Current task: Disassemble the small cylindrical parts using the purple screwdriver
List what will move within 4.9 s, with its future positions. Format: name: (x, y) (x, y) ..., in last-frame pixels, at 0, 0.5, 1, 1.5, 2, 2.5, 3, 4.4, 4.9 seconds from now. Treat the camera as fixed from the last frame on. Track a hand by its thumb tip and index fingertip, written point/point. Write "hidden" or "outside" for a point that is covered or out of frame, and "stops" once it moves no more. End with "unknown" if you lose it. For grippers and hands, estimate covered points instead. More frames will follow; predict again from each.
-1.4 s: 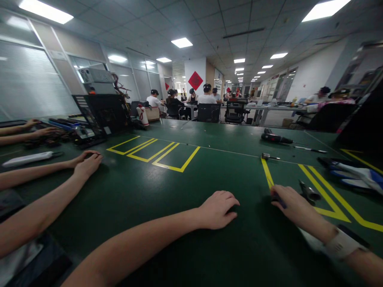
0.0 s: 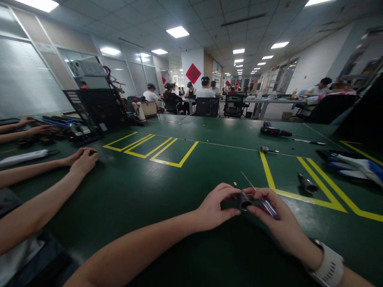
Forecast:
purple screwdriver: (265, 203) (289, 211) (274, 201) (268, 177) (258, 184) (258, 185) (261, 183) (263, 184) (265, 180)
dark cylindrical metal part: (244, 200) (231, 199) (219, 177) (228, 175) (229, 179) (231, 181) (231, 182) (234, 193) (230, 180)
left hand: (240, 215)/(243, 194) (236, 208)/(238, 193) (226, 185)/(225, 176) (236, 179)/(233, 177) (236, 181)/(234, 180) (236, 183)/(234, 181) (236, 183)/(234, 183) (237, 193)/(236, 191) (237, 186)/(234, 179)
right hand: (250, 206)/(255, 201) (281, 201)/(270, 212) (261, 205)/(254, 202) (256, 175)/(252, 177) (245, 182)/(242, 182) (245, 183)/(244, 184) (249, 179)/(247, 181) (251, 183)/(252, 192) (255, 177)/(257, 187)

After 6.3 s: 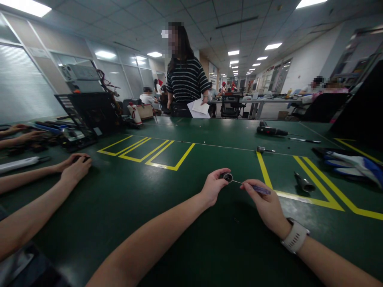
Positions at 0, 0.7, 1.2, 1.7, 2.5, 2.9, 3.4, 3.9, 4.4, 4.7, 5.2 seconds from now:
purple screwdriver: (255, 188) (249, 197) (254, 195) (253, 197) (256, 190) (252, 191) (249, 194) (248, 196) (252, 195) (250, 196) (260, 187)
right hand: (245, 185)/(241, 186) (239, 193)/(235, 193) (243, 192)/(241, 196) (244, 191)/(248, 205) (250, 182)/(248, 193) (241, 188)/(238, 187) (239, 192)/(236, 190) (238, 194)/(235, 190) (242, 189)/(245, 203) (238, 192)/(243, 205) (250, 183)/(245, 187)

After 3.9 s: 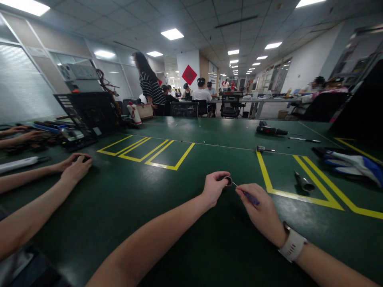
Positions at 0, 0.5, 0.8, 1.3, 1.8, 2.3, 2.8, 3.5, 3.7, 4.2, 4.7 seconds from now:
purple screwdriver: (248, 195) (252, 195) (250, 196) (260, 187) (252, 191) (248, 195) (248, 195) (249, 189) (251, 186) hidden hidden
dark cylindrical metal part: (228, 181) (226, 178) (225, 178) (228, 177) (228, 179) (228, 180) (228, 182) (239, 185) (245, 182) (287, 178) (293, 177)
left hand: (229, 180)/(230, 174) (228, 182)/(226, 172) (228, 182)/(226, 171) (228, 180)/(227, 172) (229, 180)/(229, 173) (228, 179)/(230, 174) (228, 179)/(230, 175) (240, 192)/(237, 174) stops
right hand: (239, 193)/(235, 190) (242, 189)/(245, 203) (238, 191)/(243, 205) (250, 183)/(245, 186) (241, 188)/(238, 187) (239, 192)/(235, 189) (239, 193)/(234, 190) (240, 193)/(239, 187) (245, 189)/(243, 184) (281, 176)/(282, 172) (290, 179)/(289, 175)

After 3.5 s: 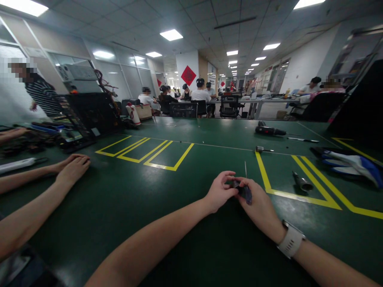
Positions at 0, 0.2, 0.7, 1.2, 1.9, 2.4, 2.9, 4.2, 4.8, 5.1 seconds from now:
purple screwdriver: (247, 190) (250, 186) hidden hidden hidden (287, 162) (247, 186) (253, 181) (278, 173) (256, 181)
dark cylindrical metal part: (236, 186) (242, 182) (284, 178) (290, 178) (277, 155) stops
dark cylindrical metal part: (303, 183) (303, 183) hidden hidden (315, 189) (277, 172) (238, 189) (236, 189) (236, 182) (228, 176)
left hand: (239, 193)/(236, 174) (240, 192)/(236, 172) (238, 192)/(237, 174) (238, 193)/(237, 174) (238, 194)/(237, 175) (240, 190)/(239, 179) (241, 200)/(243, 185) (239, 200)/(242, 183) (237, 190)/(235, 180) (227, 177)/(224, 169)
right hand: (238, 193)/(238, 187) (243, 189)/(242, 184) (279, 176)/(280, 172) (288, 179)/(288, 175) (308, 181)/(306, 179) (277, 176)/(273, 167) (242, 196)/(237, 190) (248, 189)/(243, 176) (269, 168)/(263, 175) (247, 181)/(250, 191)

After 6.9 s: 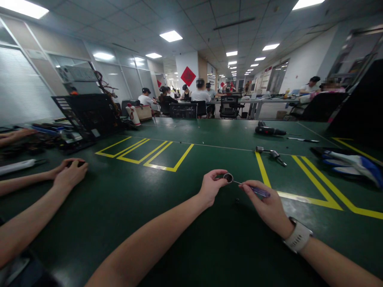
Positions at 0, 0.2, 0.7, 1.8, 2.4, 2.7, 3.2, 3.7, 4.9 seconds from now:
purple screwdriver: (254, 190) (249, 196) (247, 200) (255, 185) (255, 186) (256, 185) (257, 186) (256, 187) (260, 186)
dark cylindrical metal part: (228, 178) (229, 179) (226, 181) (227, 181) (233, 184) (236, 190) (233, 185) (231, 183) (230, 183)
left hand: (230, 181)/(228, 172) (231, 182)/(228, 173) (228, 182)/(226, 175) (227, 183)/(228, 175) (232, 186)/(233, 178) (236, 192)/(236, 182) (233, 187)/(234, 179) (231, 184)/(231, 177) (231, 184)/(232, 176)
right hand: (243, 188)/(240, 187) (241, 194)/(237, 190) (239, 199)/(233, 195) (245, 182)/(247, 192) stops

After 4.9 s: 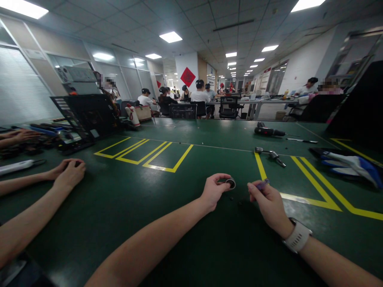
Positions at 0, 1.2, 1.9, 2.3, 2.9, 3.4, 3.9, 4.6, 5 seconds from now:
purple screwdriver: (259, 187) (249, 199) (245, 202) (242, 206) (246, 206) (255, 197) (251, 201) (259, 188) (254, 188)
left hand: (231, 185)/(232, 177) (230, 183)/(229, 176) (228, 182)/(229, 176) (228, 182)/(228, 176) (229, 182)/(230, 177) (231, 184)/(233, 178) (232, 185)/(233, 178) (226, 182)/(227, 171) (227, 179)/(225, 168)
right hand: (247, 184)/(249, 194) (240, 196)/(235, 194) (238, 199)/(233, 196) (237, 201)/(229, 198) (240, 201)/(233, 199) (247, 193)/(243, 194) (243, 197)/(239, 197) (247, 185)/(248, 196) (243, 185)/(243, 195)

